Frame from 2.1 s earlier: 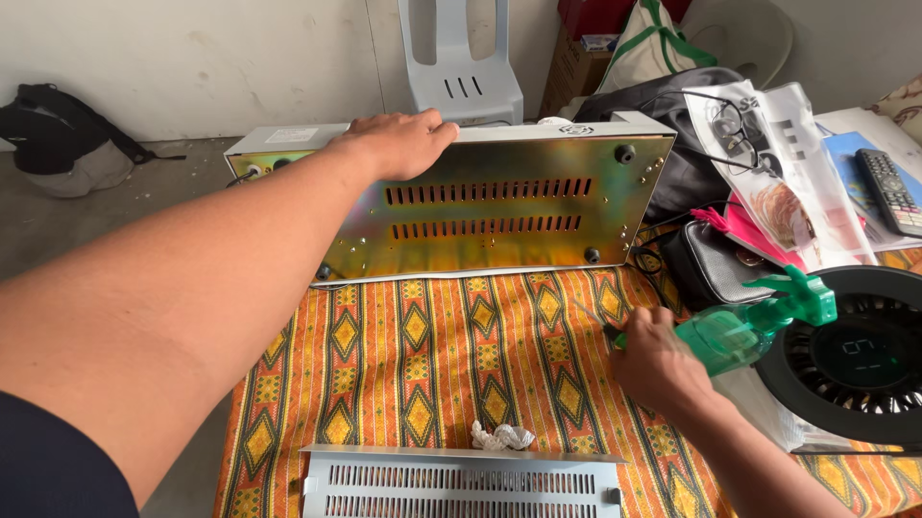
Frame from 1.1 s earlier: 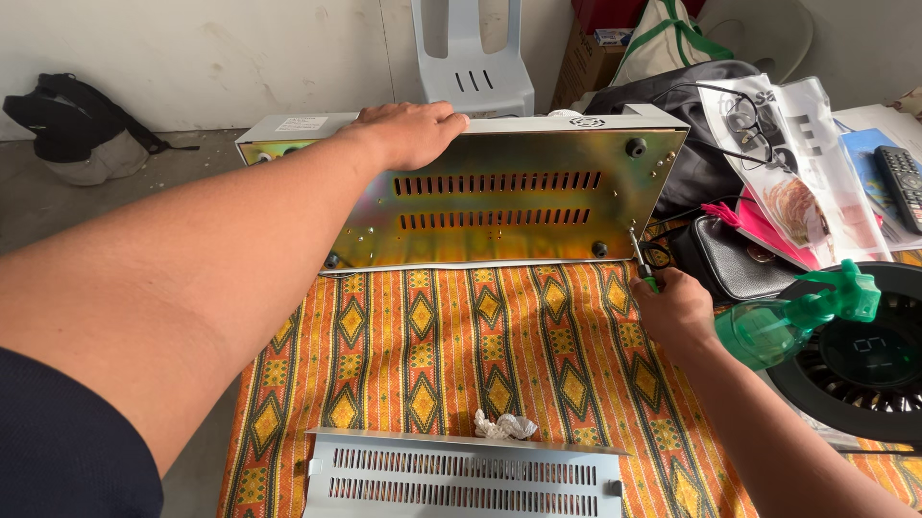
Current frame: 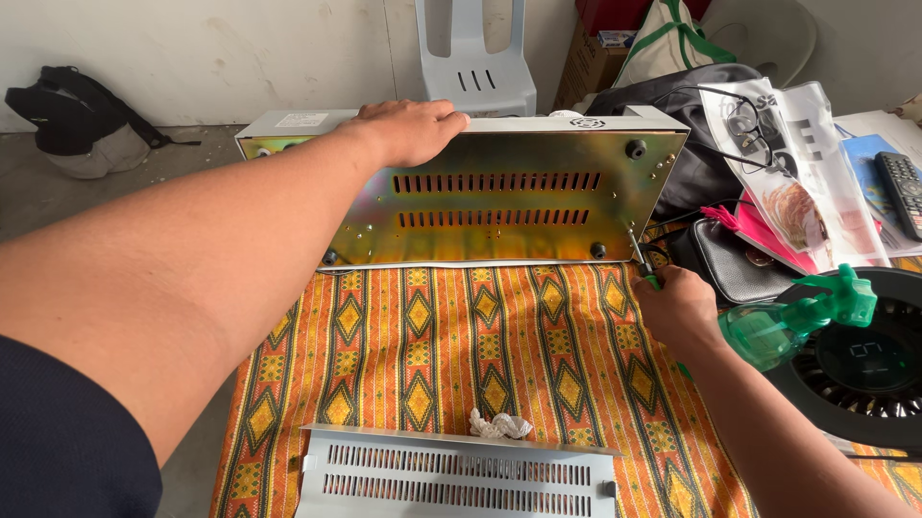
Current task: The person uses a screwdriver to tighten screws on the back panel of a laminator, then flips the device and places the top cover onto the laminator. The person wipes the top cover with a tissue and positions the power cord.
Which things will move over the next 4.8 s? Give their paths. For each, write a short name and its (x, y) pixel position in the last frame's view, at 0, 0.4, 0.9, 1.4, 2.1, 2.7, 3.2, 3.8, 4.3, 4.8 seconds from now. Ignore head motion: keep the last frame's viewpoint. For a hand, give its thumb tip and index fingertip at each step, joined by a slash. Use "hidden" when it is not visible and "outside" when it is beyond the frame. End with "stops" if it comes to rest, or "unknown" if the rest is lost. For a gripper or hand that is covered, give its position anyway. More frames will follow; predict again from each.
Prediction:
white laminator: (464, 194) (461, 196) (462, 195) (463, 195) (461, 195) (462, 206) (483, 260) (464, 327) (455, 325) (445, 326)
green-handled screwdriver: (647, 272) (649, 285) (643, 278) (641, 283) (700, 194) (703, 223) (533, 437) (519, 485) (528, 477) (539, 463)
left hand: (459, 119)/(446, 124) (462, 126)/(450, 132) (460, 124)/(449, 132) (461, 124)/(449, 129) (463, 123)/(447, 129) (481, 207)/(447, 156) (477, 308)/(480, 225) (456, 388)/(526, 363) (446, 374)/(522, 372) (449, 378)/(521, 378)
right hand: (633, 278)/(648, 298) (646, 269)/(638, 287) (650, 256)/(626, 265) (643, 266)/(626, 280) (683, 170)/(689, 175) (692, 189)/(685, 202) (515, 473)/(510, 411) (544, 474)/(519, 471) (537, 476)/(500, 456) (537, 502)/(517, 439)

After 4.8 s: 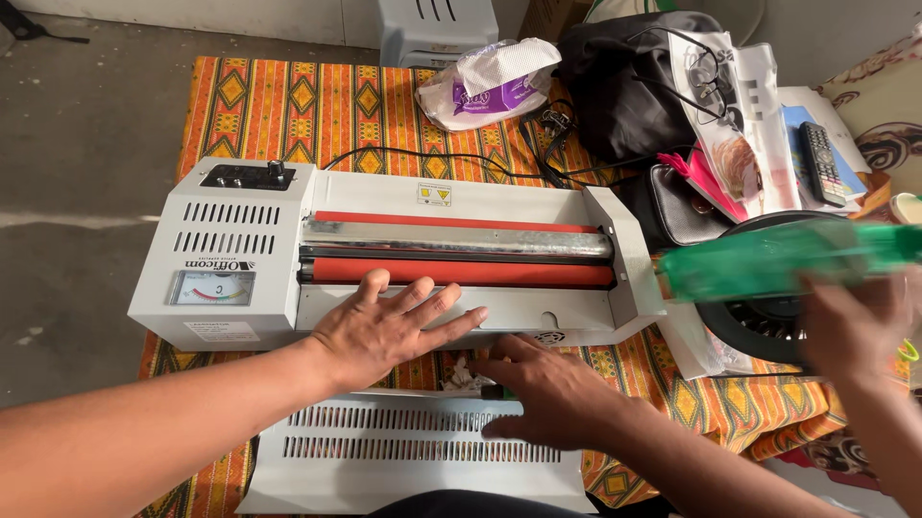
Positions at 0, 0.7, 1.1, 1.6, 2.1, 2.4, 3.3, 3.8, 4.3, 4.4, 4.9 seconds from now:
white laminator: (403, 259) (409, 257) (415, 257) (415, 258) (428, 256) (425, 263) (425, 262) (430, 271) (425, 226) (435, 201) (436, 157)
green-handled screwdriver: (493, 393) (665, 279) (661, 285) (661, 285) (665, 288) (661, 288) (664, 291) (667, 316) (682, 192) (686, 158) (681, 117)
left hand: (405, 314)/(480, 313) (407, 321)/(480, 314) (457, 308)/(463, 272) (454, 291)/(463, 273) (476, 197)/(469, 194) (469, 227)/(470, 218) (479, 221)/(470, 233) (266, 294)/(204, 273) (230, 171)/(143, 153) (247, 129)/(151, 121) (252, 69)/(164, 94)
right hand: (490, 427)/(472, 371) (626, 303)/(647, 306) (624, 306)/(645, 308) (622, 306)/(644, 308) (624, 307)/(643, 309) (623, 309)/(644, 299) (620, 310)/(647, 302) (619, 322)/(642, 315) (646, 213)/(684, 183) (647, 174)/(681, 153) (647, 136)/(671, 135)

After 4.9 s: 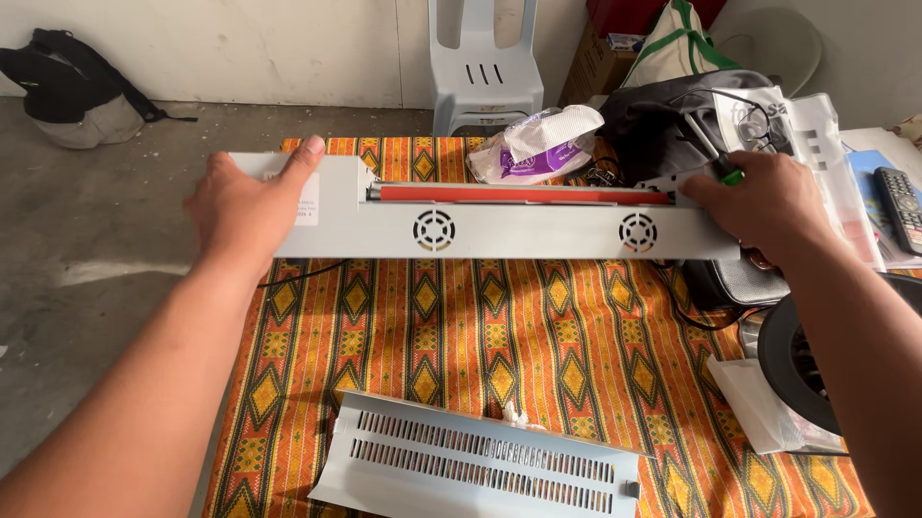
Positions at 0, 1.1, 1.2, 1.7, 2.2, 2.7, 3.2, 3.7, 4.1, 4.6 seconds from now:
white laminator: (478, 216) (478, 204) (478, 211) (479, 273) (475, 310) (458, 318) (463, 315) (469, 304) (483, 212) (482, 189)
green-handled screwdriver: (726, 168) (717, 156) (719, 161) (739, 233) (736, 304) (717, 344) (715, 368) (731, 337) (731, 164) (692, 119)
left hand: (321, 151)/(251, 173) (326, 140)/(239, 159) (322, 146)/(240, 169) (329, 231)/(252, 228) (333, 310)/(251, 288) (326, 350)/(245, 311) (322, 373)/(243, 324) (304, 332)/(273, 330) (301, 167)/(254, 173) (514, 192)/(510, 115)
right hand: (690, 188)/(718, 186) (682, 174)/(715, 165) (684, 180)/(714, 178) (695, 250)/(731, 259) (686, 308)/(721, 303) (672, 350)/(707, 340) (667, 369)/(710, 347) (675, 340)/(705, 341) (692, 187)/(729, 167) (654, 139)/(690, 150)

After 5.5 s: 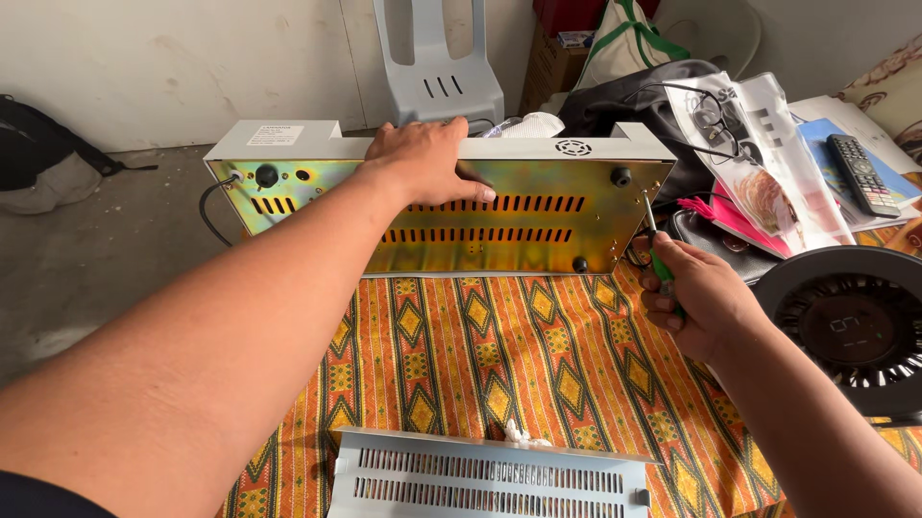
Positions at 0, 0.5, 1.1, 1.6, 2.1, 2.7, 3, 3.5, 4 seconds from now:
green-handled screwdriver: (658, 259) (669, 250) (657, 235) (667, 250) (630, 303) stops
right hand: (661, 237)/(638, 248) (667, 227)/(653, 256) (652, 241)/(646, 256) (661, 256)/(653, 277) (635, 285)/(616, 299) (633, 282)/(611, 297) (637, 285)/(616, 300) (639, 286)/(613, 297) (643, 289)/(617, 300)

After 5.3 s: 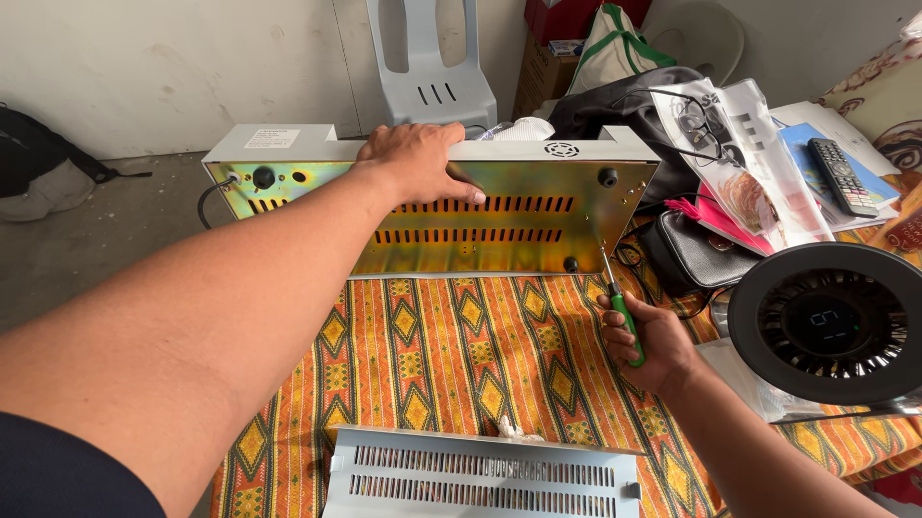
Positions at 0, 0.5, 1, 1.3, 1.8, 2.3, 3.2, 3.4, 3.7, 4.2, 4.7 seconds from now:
green-handled screwdriver: (618, 304) (618, 302) (622, 290) (615, 304) (612, 304) (609, 307) (643, 291) (651, 267) (641, 250) (646, 239) (629, 311)
right hand: (630, 294)/(607, 300) (624, 288)/(606, 305) (612, 290)/(623, 300) (614, 287)/(605, 304) (617, 287)/(608, 298) (615, 291)/(605, 301) (630, 296)/(624, 301) (654, 265)/(638, 276) (647, 246)/(629, 263) (635, 247)/(642, 267) (632, 297)/(617, 317)

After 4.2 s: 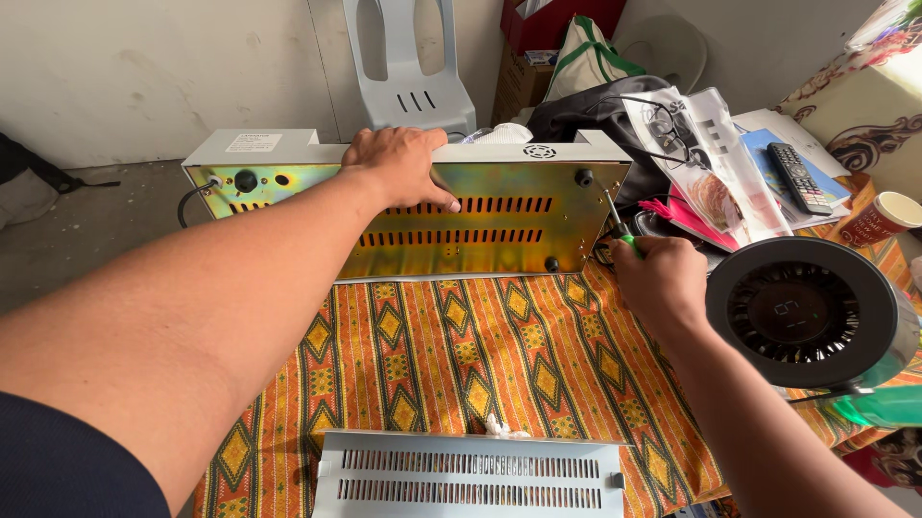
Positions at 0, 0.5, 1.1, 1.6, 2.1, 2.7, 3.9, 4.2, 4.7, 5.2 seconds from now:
green-handled screwdriver: (625, 236) (611, 306) (602, 297) (603, 293) (602, 286) (604, 282) (630, 244) (628, 243) (629, 230) (636, 231)
right hand: (616, 245)/(623, 264) (613, 293)/(600, 312) (608, 286)/(591, 302) (611, 284)/(593, 299) (593, 289)/(609, 294) (599, 292)/(611, 305) (632, 233)/(623, 254) (631, 235)/(623, 254) (629, 235)/(630, 263) (632, 232)/(641, 261)

